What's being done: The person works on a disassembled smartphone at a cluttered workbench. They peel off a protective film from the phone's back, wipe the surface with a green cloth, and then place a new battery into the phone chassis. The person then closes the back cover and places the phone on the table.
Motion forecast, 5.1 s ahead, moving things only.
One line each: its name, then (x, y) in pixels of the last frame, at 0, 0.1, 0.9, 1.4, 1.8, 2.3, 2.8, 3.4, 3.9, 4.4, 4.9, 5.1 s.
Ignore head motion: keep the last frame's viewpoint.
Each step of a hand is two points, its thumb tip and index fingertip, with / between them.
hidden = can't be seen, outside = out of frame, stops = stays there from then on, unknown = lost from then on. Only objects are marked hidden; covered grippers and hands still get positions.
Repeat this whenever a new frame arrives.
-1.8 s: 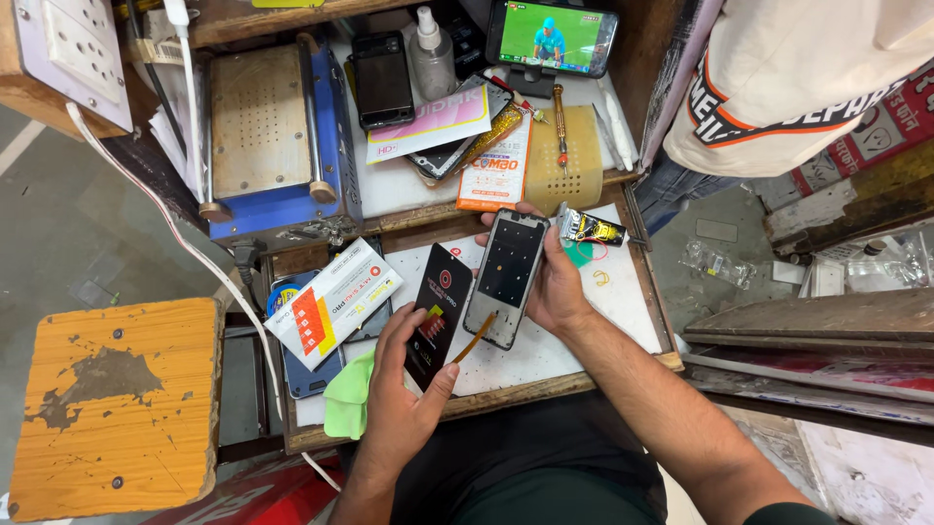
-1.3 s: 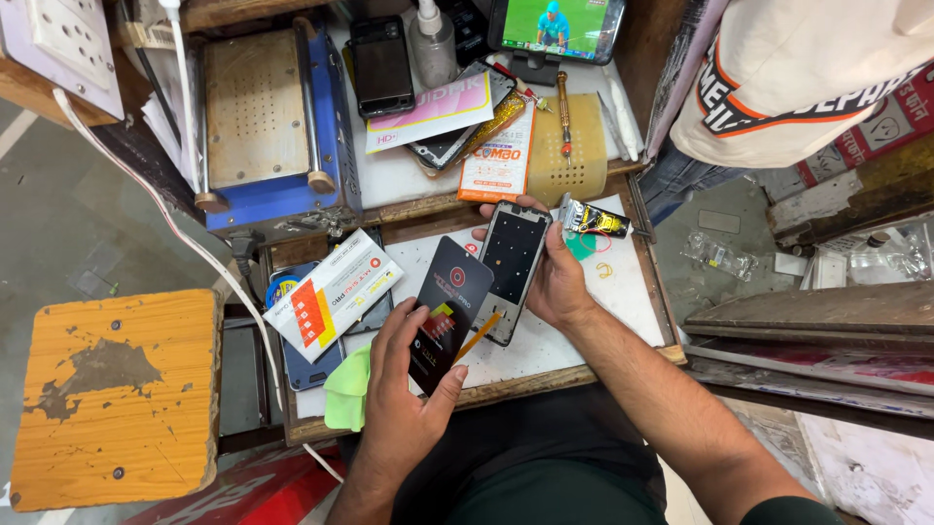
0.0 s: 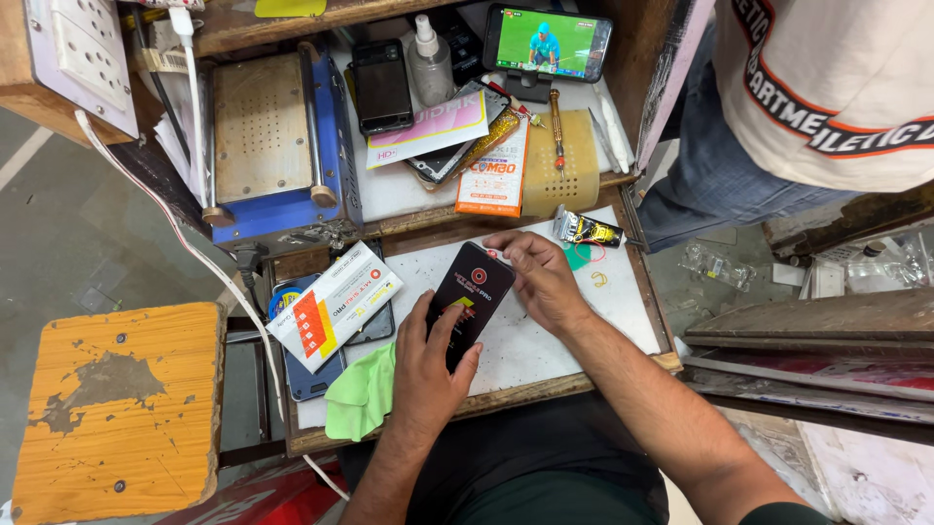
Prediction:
open smartphone chassis: hidden hidden (480, 292) (488, 293) (494, 294) (503, 296) (490, 283) (484, 298) stops
black replacement phone screen: (467, 303) (463, 306) (477, 292) (484, 311) (497, 297) (503, 295) hidden hidden hidden hidden hidden hidden
left hand: (479, 350)/(456, 305) (475, 353)/(450, 310) (490, 347)/(473, 295) (501, 349)/(479, 316) (461, 333)/(458, 328) (471, 344)/(461, 330) (494, 359)/(483, 326) (470, 289)/(469, 266) (473, 292)/(467, 273) (470, 291)/(462, 269) (461, 294)/(455, 286) (468, 291)/(467, 264)
right hand: (514, 249)/(509, 254) (521, 242)/(518, 248) (753, 278)/(751, 267) (503, 294)/(492, 267) (553, 266)/(540, 247) (544, 266)/(536, 241) (535, 212)/(473, 218) (522, 229)/(463, 236) stops

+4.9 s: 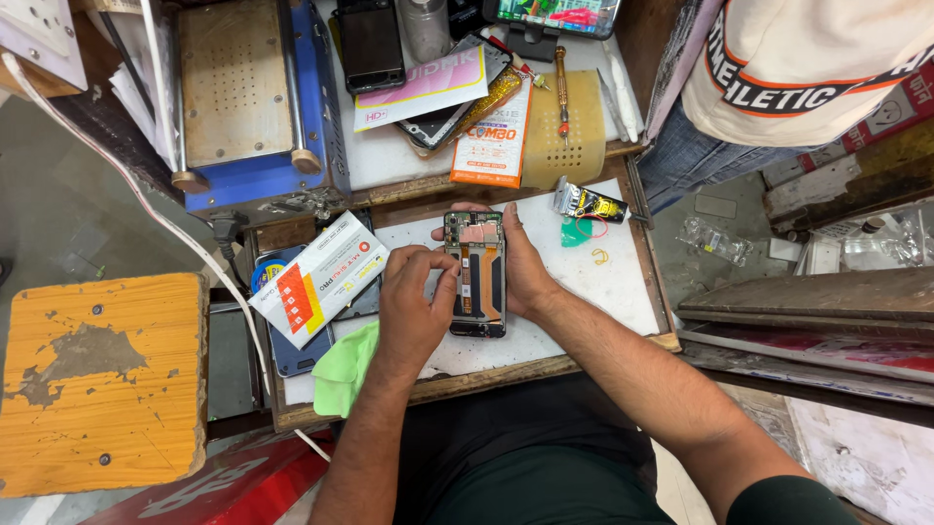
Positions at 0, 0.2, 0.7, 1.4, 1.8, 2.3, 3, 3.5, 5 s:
left hand: (456, 268)/(449, 259) (462, 265)/(462, 236) (458, 276)/(441, 267) (471, 261)/(461, 244) (468, 267)/(457, 247) (469, 268)/(460, 239) (469, 267)/(459, 242) (467, 267)/(458, 243) (641, 374)/(629, 321)

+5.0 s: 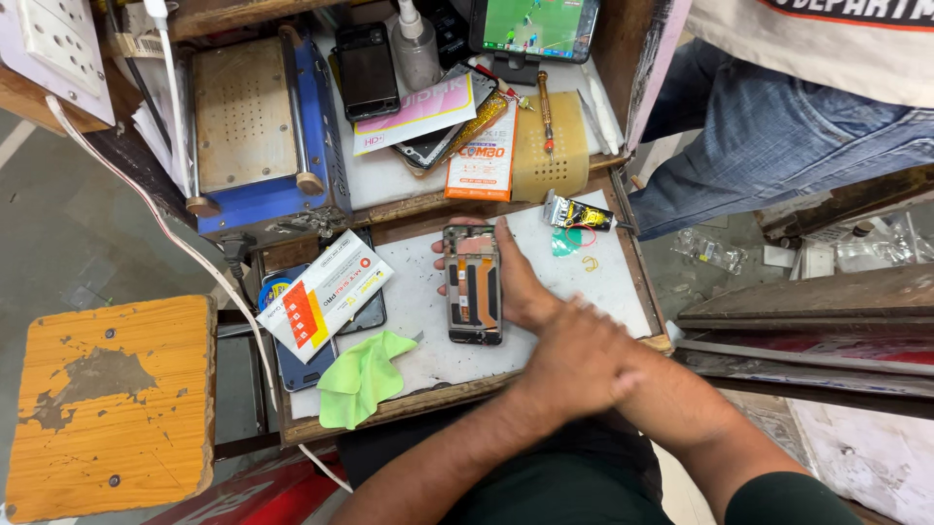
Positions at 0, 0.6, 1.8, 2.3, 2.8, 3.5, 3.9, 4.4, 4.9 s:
left hand: (639, 379)/(624, 327) (608, 353)/(597, 306) (502, 221)/(497, 178) (460, 336)/(453, 311) (472, 337)/(459, 305) (475, 337)/(455, 305) (471, 315)/(450, 296) (461, 289)/(432, 279) (451, 284)/(419, 276)
right hand: (501, 213)/(450, 221) (504, 204)/(450, 212) (496, 217)/(449, 232) (517, 213)/(457, 222) (518, 211)/(464, 212) (495, 226)/(466, 208) (486, 227)/(457, 215) (477, 235)/(450, 223) (456, 282)/(441, 234)

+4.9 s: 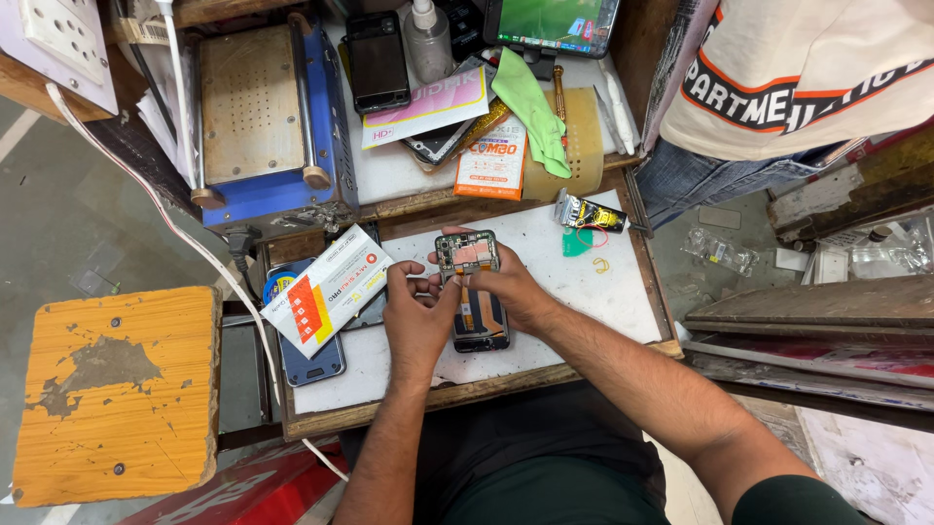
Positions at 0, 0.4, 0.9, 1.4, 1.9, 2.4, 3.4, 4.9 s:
white box with red and yellow stripe: (328, 290) (328, 290) (328, 290) (335, 289) (332, 289) (337, 290) (284, 368) (477, 232)
left hand: (457, 281)/(425, 271) (454, 282)/(424, 271) (382, 287)/(362, 274) (370, 315)/(330, 272) (367, 315)/(327, 272) (364, 315)/(328, 271) (304, 363)/(251, 333) (333, 302)/(328, 286)
right hand: (462, 279)/(448, 230) (458, 288)/(444, 236) (463, 273)/(455, 225) (465, 272)/(455, 223) (464, 272)/(455, 223) (466, 272)/(458, 223) (474, 266)/(466, 215) (477, 259)/(467, 212)

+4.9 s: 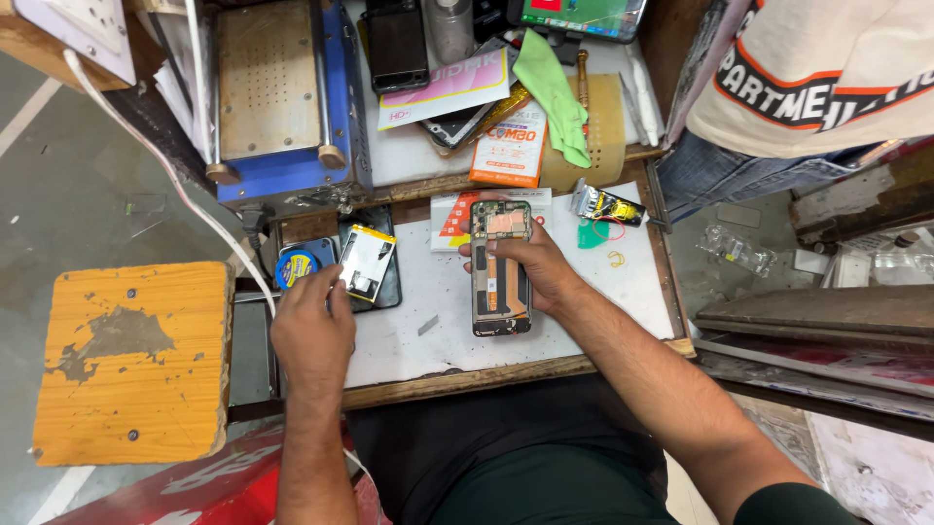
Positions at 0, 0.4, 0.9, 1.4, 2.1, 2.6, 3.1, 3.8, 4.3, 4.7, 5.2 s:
white and yellow phone battery: (365, 262) (365, 262) (365, 262) (365, 262) (365, 262) (365, 262) (365, 262) (375, 259) (371, 274) (378, 299) (433, 300)
left hand: (343, 283)/(339, 267) (363, 283)/(371, 266) (100, 381)/(93, 366) (392, 257)/(383, 239) (170, 336)/(148, 316) (231, 301)/(222, 296) (381, 263)/(385, 246) (405, 266)/(371, 233) (341, 261)/(349, 246) (361, 274)/(367, 254) (399, 287)/(431, 255)
right hand: (489, 247)/(481, 199) (482, 250)/(476, 205) (484, 254)/(477, 203) (481, 250)/(474, 202) (477, 255)/(468, 209) (482, 254)/(476, 207) (481, 252)/(473, 203) (480, 246)/(475, 199) (504, 207)/(474, 198) (528, 194)/(478, 194) (540, 198)/(493, 182)

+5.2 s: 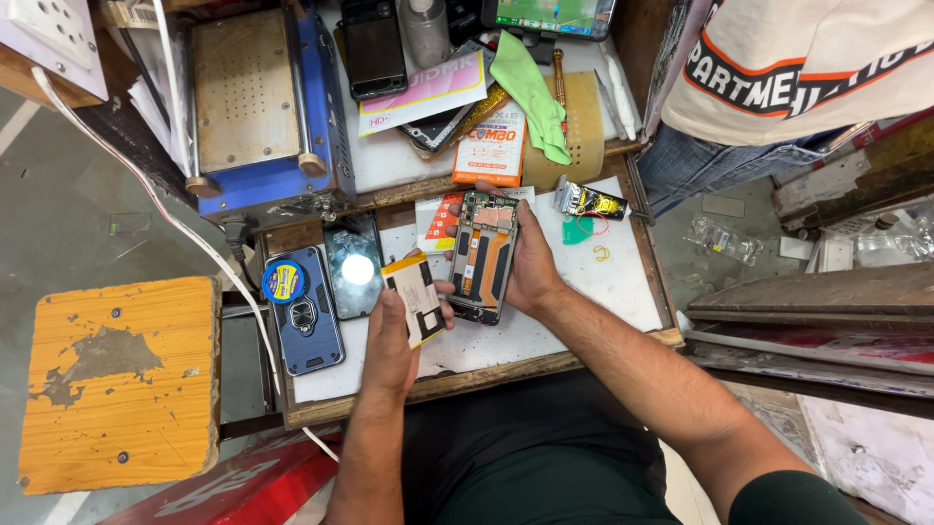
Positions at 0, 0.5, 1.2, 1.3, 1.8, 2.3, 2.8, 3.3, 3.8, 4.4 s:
white and yellow phone battery: (416, 299) (480, 264) (480, 263) (478, 262) (476, 265) (479, 264) (480, 266) (483, 269) (465, 275) (466, 277)
left hand: (388, 292)/(420, 260) (495, 281)/(467, 244) (495, 287)/(483, 241) (494, 288)/(483, 242) (495, 288)/(482, 244) (500, 277)/(486, 228) (505, 278)/(472, 239) (464, 290)/(464, 283) (441, 295)/(453, 293) (448, 290)/(453, 284)
right hand: (525, 198)/(478, 184) (519, 204)/(476, 186) (515, 209)/(474, 192) (514, 208)/(473, 190) (514, 209)/(473, 194) (518, 199)/(476, 186) (488, 218)/(474, 185) (493, 246)/(470, 185) (465, 247)/(457, 225) (466, 249)/(457, 226)

